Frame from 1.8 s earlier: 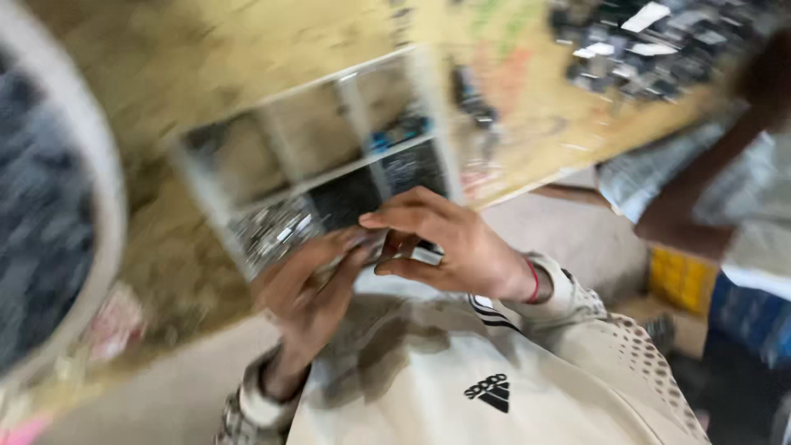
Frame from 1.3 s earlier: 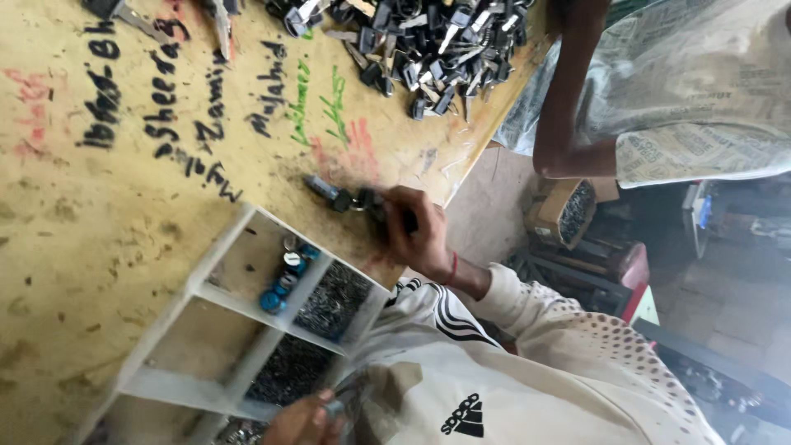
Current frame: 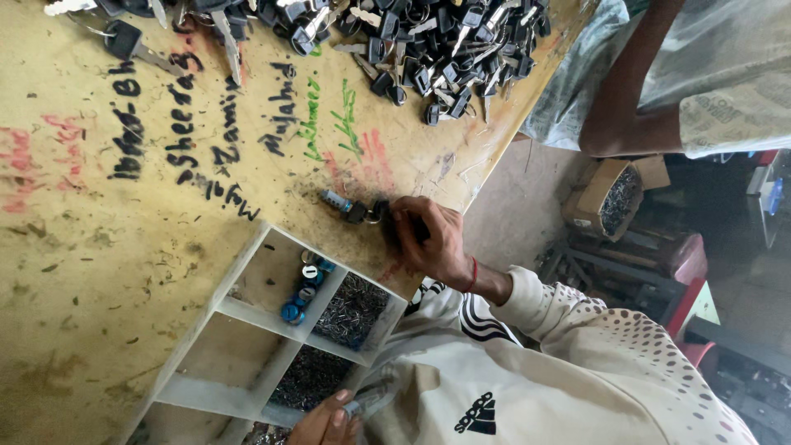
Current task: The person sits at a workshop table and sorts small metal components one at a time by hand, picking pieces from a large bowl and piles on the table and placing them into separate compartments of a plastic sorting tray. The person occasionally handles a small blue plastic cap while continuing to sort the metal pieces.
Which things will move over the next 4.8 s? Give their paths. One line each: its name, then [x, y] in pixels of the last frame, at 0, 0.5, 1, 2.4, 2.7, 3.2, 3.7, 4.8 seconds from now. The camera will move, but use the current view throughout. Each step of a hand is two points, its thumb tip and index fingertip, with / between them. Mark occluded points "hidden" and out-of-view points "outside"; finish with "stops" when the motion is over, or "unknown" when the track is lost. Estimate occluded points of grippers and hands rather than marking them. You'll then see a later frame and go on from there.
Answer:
black-headed keys on a ring with lock cylinder: [365, 214] [363, 212] [364, 214] [377, 229] stops
grey slotted lock cylinder: [353, 407] [349, 406] [358, 404] [352, 397] [334, 387] [306, 395] [297, 396] [316, 388]
left hand: [359, 413]/[341, 409] [354, 404]/[340, 401] [372, 407]/[354, 405] [352, 400]/[342, 401] [333, 392]/[320, 393] [306, 389]/[298, 400] [295, 397]/[292, 396] [318, 393]/[321, 394]
right hand: [398, 211]/[401, 202] [397, 210]/[399, 202] [395, 214]/[394, 202] [402, 205]/[401, 208] [420, 162]/[412, 171] [310, 211]/[308, 208] [285, 274]/[273, 263] [334, 384]/[314, 387]

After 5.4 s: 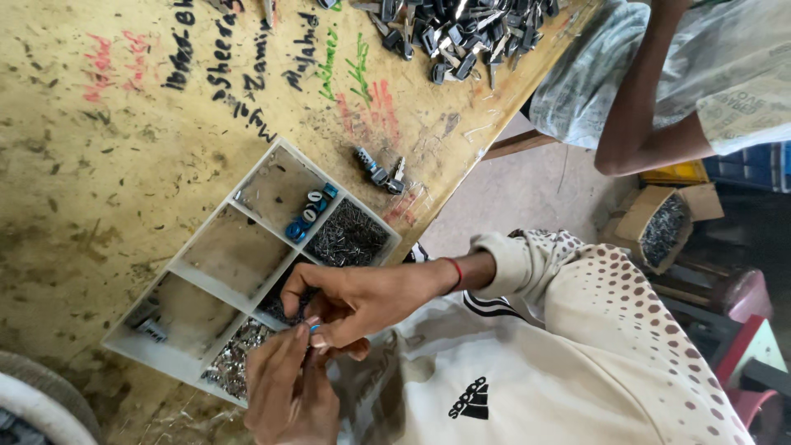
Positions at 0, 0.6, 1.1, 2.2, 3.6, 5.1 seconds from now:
black-headed keys on a ring with lock cylinder: [381, 177] [389, 188] [387, 194] [311, 278] hidden hidden
blue plastic cap: [314, 329] [354, 375] [354, 389] hidden hidden hidden
left hand: [311, 351]/[305, 332] [352, 370]/[341, 361] [363, 374]/[355, 363] [330, 348]/[315, 332] [277, 341]/[267, 338] [330, 303]/[317, 290]
right hand: [316, 341]/[297, 313] [406, 204]/[398, 169] [410, 218]/[406, 194] [330, 333]/[328, 305] [298, 292]/[272, 281] [340, 286]/[339, 288]

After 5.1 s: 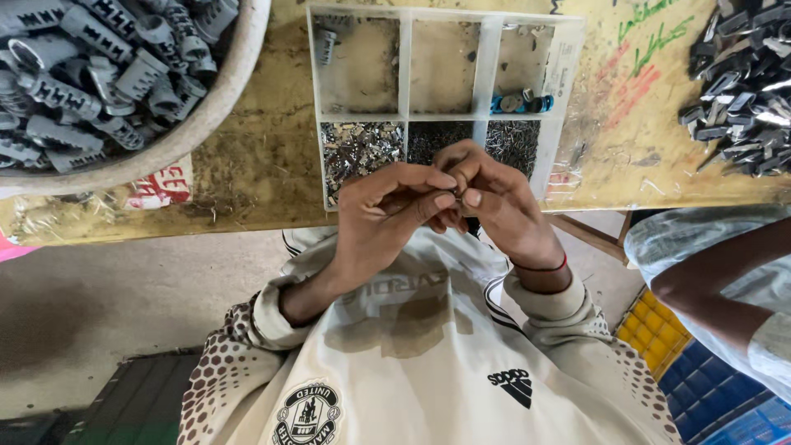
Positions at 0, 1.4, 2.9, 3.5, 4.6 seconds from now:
left hand: [442, 199]/[446, 179] [396, 209]/[396, 198] [362, 215]/[360, 210] [418, 221]/[421, 208] [407, 190]/[413, 183]
right hand: [469, 194]/[457, 195] [483, 186]/[491, 173] [397, 237]/[392, 217] [487, 104]/[483, 88] [442, 137]/[416, 106]

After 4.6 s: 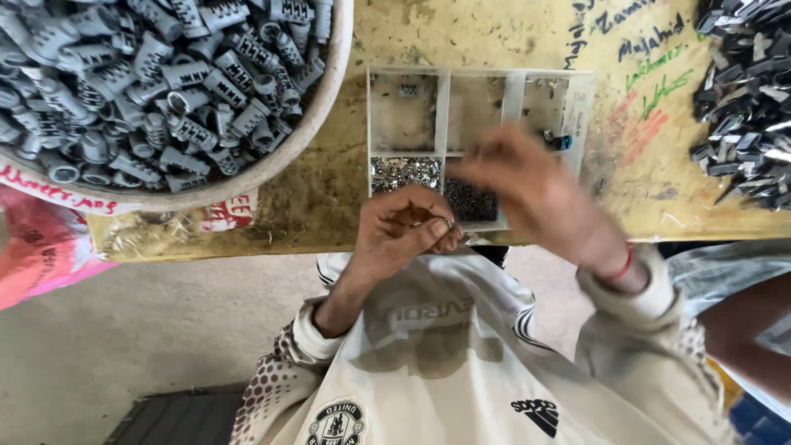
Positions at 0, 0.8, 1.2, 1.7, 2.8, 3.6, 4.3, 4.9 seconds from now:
grey slotted lock cylinder: hidden [470, 219] [471, 223] [468, 218] [475, 224] [490, 221] hidden hidden
blue plastic cap: hidden hidden hidden hidden [576, 138] [492, 224] [461, 220] [467, 219]
left hand: [442, 221]/[447, 215] [454, 230]/[444, 234] [452, 223]/[451, 221] [455, 227]/[453, 218] [457, 232]/[467, 220] [475, 244]/[476, 234] [453, 220]/[463, 204] [463, 223]/[473, 205]
right hand: [473, 175]/[452, 148] [482, 221]/[466, 208] [485, 226]/[473, 204] [478, 228]/[473, 213] [577, 143]/[582, 139] [502, 225]/[509, 219] [672, 127]/[677, 120] [742, 123]/[737, 119]

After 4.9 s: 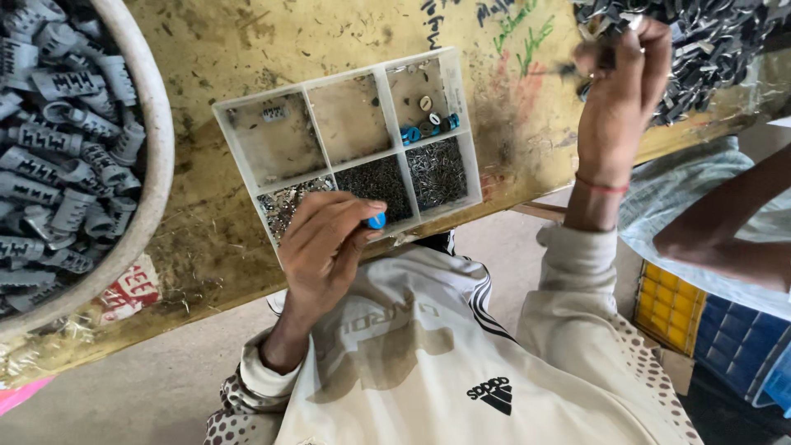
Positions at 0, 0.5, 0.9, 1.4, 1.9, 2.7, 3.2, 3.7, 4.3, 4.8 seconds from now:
blue plastic cap: [376, 220] hidden hidden hidden [489, 94] stops
black-headed keys on a ring: [612, 49] [405, 229] [400, 236] [453, 173] [500, 117] stops
left hand: [378, 223]/[375, 206] [379, 240]/[380, 217] [395, 243]/[390, 225] [314, 231]/[302, 212] [306, 238]/[294, 234] [348, 225]/[345, 215] [386, 216]/[386, 196] [390, 233]/[392, 212] [377, 229]/[380, 214] [378, 234]/[379, 221]
right hand: [607, 51]/[602, 48] [410, 231]/[393, 189] [411, 243]/[392, 188] [497, 126]/[525, 79] [382, 187]/[382, 176] [391, 191]/[385, 180] [413, 206]/[400, 207] [414, 218]/[404, 219] [434, 192]/[436, 184] [448, 179]/[450, 171]

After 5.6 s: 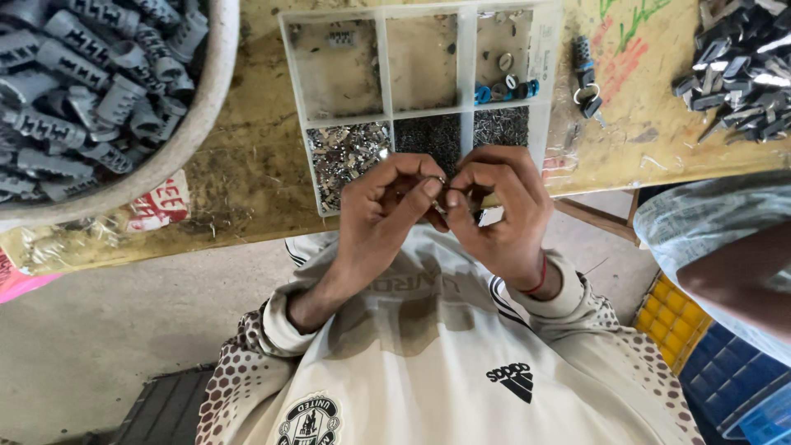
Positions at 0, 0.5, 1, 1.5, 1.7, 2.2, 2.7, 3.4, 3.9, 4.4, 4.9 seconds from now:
grey slotted lock cylinder: [581, 51] [581, 51] [581, 51] [581, 51] [581, 51] [581, 51] [581, 51] [581, 51] [595, 67] [443, 115] hidden
blue plastic cap: [583, 67] [583, 67] [583, 67] [583, 67] [583, 67] [583, 67] [583, 67] [583, 67] [599, 73] [443, 127] hidden
black-headed keys on a ring: [587, 94] [587, 94] [587, 94] [587, 94] [587, 94] [587, 94] [587, 94] [587, 94] [611, 98] [454, 155] hidden
grey slotted lock cylinder: [341, 37] [341, 37] [396, 108] [442, 167] [435, 178] [429, 166] [445, 199] [442, 193] hidden hidden hidden
left hand: [433, 186]/[441, 173] [430, 200]/[434, 186] [405, 203]/[408, 198] [412, 202]/[417, 196] [418, 187]/[414, 189] [427, 193]/[415, 173] [434, 204]/[438, 194] [439, 204]/[438, 172] [451, 197]/[452, 171] [425, 188]/[420, 162] [390, 199]/[395, 191]
right hand: [456, 191]/[467, 182] [448, 192]/[448, 187] [352, 53]/[356, 31] [449, 190]/[440, 152] [452, 169]/[433, 156] [449, 183]/[436, 154] [520, 59]/[520, 50] [447, 192]/[448, 170] [605, 107]/[626, 93] [437, 202]/[465, 170] [548, 84]/[588, 17]

